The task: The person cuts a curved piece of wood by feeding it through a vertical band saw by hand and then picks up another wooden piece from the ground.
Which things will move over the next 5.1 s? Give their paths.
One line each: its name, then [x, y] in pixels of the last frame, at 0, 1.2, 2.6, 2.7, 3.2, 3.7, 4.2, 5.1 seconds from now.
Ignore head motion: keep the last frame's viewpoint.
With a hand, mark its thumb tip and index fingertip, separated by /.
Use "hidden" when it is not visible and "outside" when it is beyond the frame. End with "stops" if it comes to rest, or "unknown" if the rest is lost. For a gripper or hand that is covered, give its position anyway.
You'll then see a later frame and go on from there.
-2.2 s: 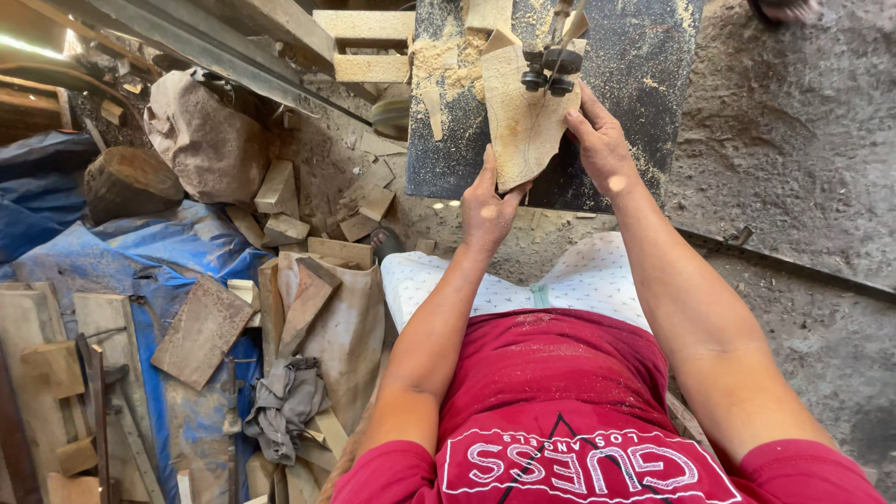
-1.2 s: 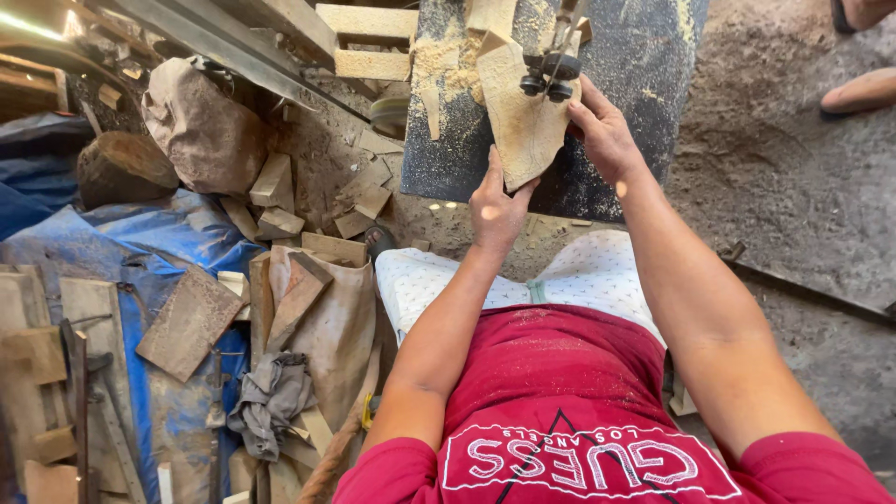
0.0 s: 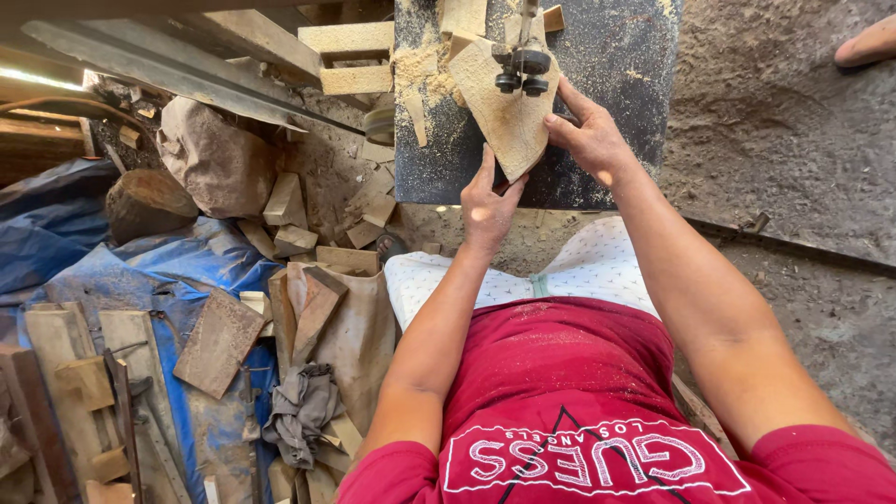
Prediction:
thick pale wooden block: [507, 106] [517, 101] [525, 92] [526, 88] [529, 82] [528, 82] [536, 82] [542, 77]
left hand: [524, 177]/[487, 140] [517, 172]/[488, 131] [512, 170]/[488, 125] [510, 169]/[487, 124] [507, 163]/[489, 116] [502, 162]/[489, 113] [503, 160]/[494, 109] [505, 149]/[498, 97]
right hand: [546, 119]/[555, 72] [559, 33]/[552, 12] [574, 32]/[568, 12] [575, 32]/[572, 9] [584, 31]/[580, 7] [587, 31]/[582, 14] [597, 35]/[596, 12] [603, 26]/[602, 9]

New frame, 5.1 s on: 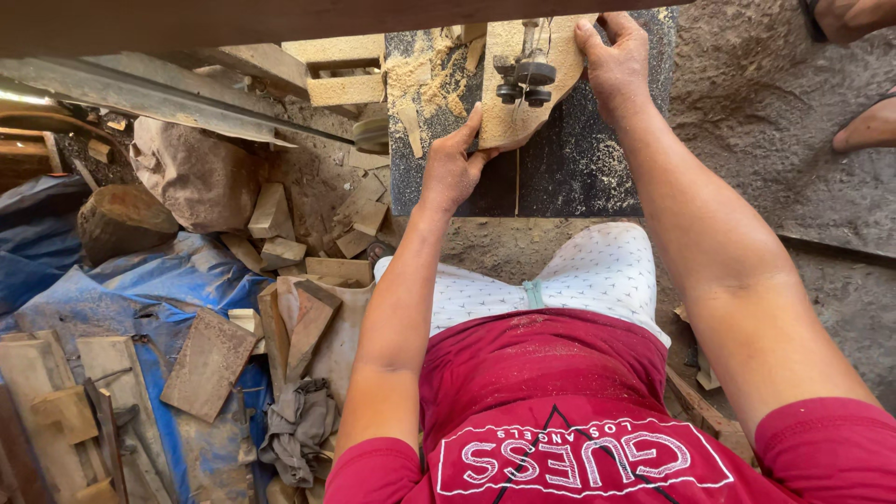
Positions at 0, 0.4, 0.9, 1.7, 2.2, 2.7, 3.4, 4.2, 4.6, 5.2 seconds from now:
thick pale wooden block: [524, 78] [521, 78] [527, 71] [529, 70] [526, 70] [510, 63] [499, 22] [540, 4] outside outside
slim curved wooden piece: hidden hidden hidden hidden hidden hidden [577, 41] [595, 163] stops
left hand: [493, 152]/[482, 100] [491, 146]/[483, 96] [486, 137]/[480, 103] [488, 123]/[488, 91] [488, 115]/[489, 76] [486, 109]/[492, 69] [435, 33]/[439, 33] [412, 301]/[406, 292] [378, 350]/[365, 342] [413, 351]/[403, 328]
right hand: [579, 24]/[577, 9] [582, 21]/[582, 4] [591, 25]/[588, 13] [598, 20]/[599, 6] [600, 14]/[606, 7] [604, 9]/[605, 10] [607, 2]/outside [598, 154]/[596, 81] [575, 39]/outside outside

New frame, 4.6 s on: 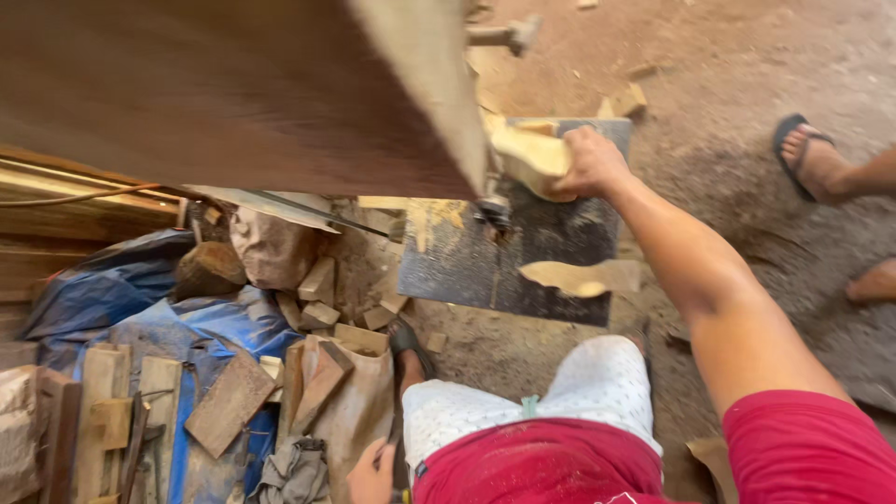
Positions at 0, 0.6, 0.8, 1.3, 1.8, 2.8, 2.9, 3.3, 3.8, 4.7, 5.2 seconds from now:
thick pale wooden block: [532, 157] outside outside outside hidden hidden hidden hidden hidden hidden hidden
slim curved wooden piece: [581, 277] [581, 277] [581, 277] [581, 277] [581, 277] [527, 334] [530, 334] [520, 284] [512, 265] stops
left hand: [392, 441]/[383, 432] [423, 447]/[419, 423] [451, 413]/[443, 396] [441, 406]/[434, 402] [425, 421]/[419, 411] [526, 409]/[533, 403] [527, 397]/[528, 382] [544, 294]/[530, 290] [535, 269]/[517, 268] [533, 263]/[519, 266] [534, 261]/[523, 264]
right hand: [557, 195]/[566, 156] outside outside [763, 495]/outside outside [585, 356]/[562, 311] [581, 354]/[561, 311] [561, 295]/[547, 273] [548, 273]/[536, 248] stops

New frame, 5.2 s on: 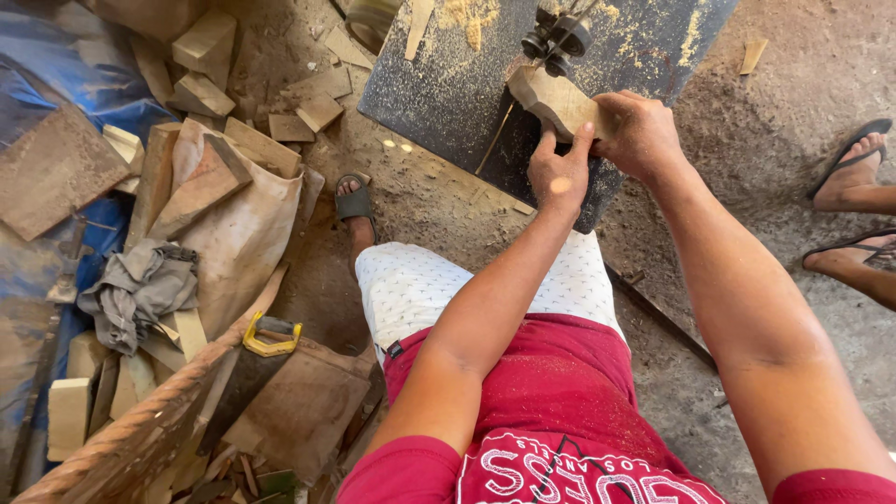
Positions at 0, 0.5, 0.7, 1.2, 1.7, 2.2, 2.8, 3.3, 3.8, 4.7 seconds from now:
thick pale wooden block: hidden hidden hidden hidden hidden hidden hidden [538, 463] [538, 463] [576, 374]
slim curved wooden piece: [557, 104] [560, 104] [559, 102] [561, 102] [562, 96] [603, 130] [560, 350] [573, 301] [509, 318] [519, 336]
small wooden offcut: hidden hidden hidden hidden hidden hidden [452, 33] outside hidden hidden
left hand: [592, 124]/[558, 117] [592, 122]/[556, 116] [592, 123]/[557, 118] [594, 120]/[567, 119] [595, 112]/[574, 118] [498, 177]/[499, 179] [442, 49]/[431, 46] [255, 193]/[242, 191] [346, 217]/[334, 213] [343, 174]/[332, 171]
right hand: [593, 141]/[596, 99] [591, 141]/[597, 97] [593, 142]/[597, 97] [596, 140]/[600, 98] [594, 132]/[603, 90] [606, 177]/[627, 144] [547, 364]/[564, 357] [538, 309]/[560, 317] [506, 314]/[503, 325] [525, 362]/[539, 389]

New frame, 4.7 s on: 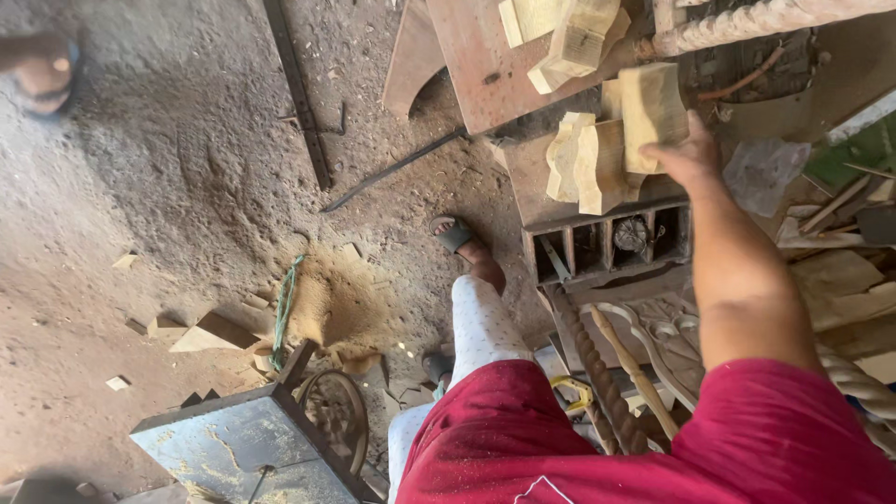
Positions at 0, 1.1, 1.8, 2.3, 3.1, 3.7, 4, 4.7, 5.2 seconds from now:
thick pale wooden block: [652, 115] hidden outside outside outside outside outside outside outside
left hand: [429, 429]/[429, 431] outside outside outside/[402, 490] [351, 470]/[360, 447] [331, 492]/[333, 464] [331, 496]/[332, 465] [332, 495]/[337, 469] outside/[334, 473]
right hand: [644, 157]/[695, 113] outside outside [451, 495]/outside [370, 449]/[317, 450] [349, 469]/[297, 465] [350, 465]/[296, 459] [345, 469]/[292, 467] [341, 475]/[293, 471]

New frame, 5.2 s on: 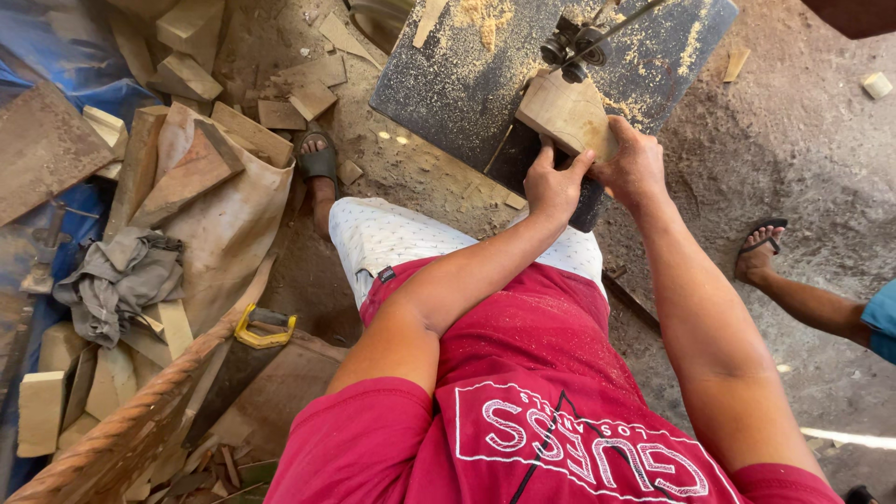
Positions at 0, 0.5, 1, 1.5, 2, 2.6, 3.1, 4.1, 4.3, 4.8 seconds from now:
thick pale wooden block: [567, 115] [567, 117] [567, 115] [567, 112] [570, 112] [572, 113] [574, 112] [587, 104] [604, 170] [650, 209]
small wooden wedge offcut: hidden hidden hidden hidden hidden hidden hidden [498, 6] [529, 13] [529, 13]
left hand: [593, 152]/[560, 134] [592, 147]/[568, 151] [593, 145]/[571, 148] [590, 144]/[566, 146] [591, 144]/[570, 151] [593, 140]/[572, 150] [593, 138]/[574, 146] [590, 203]/[578, 207] [492, 224]/[481, 224] outside
right hand: [586, 158]/[606, 121] [589, 159]/[607, 116] [587, 154]/[607, 118] [587, 155]/[611, 114] [585, 152]/[612, 113] [585, 147]/[611, 117] [585, 146]/[612, 117] [595, 148]/[620, 125] [601, 214]/[623, 182] [614, 245]/[640, 237]

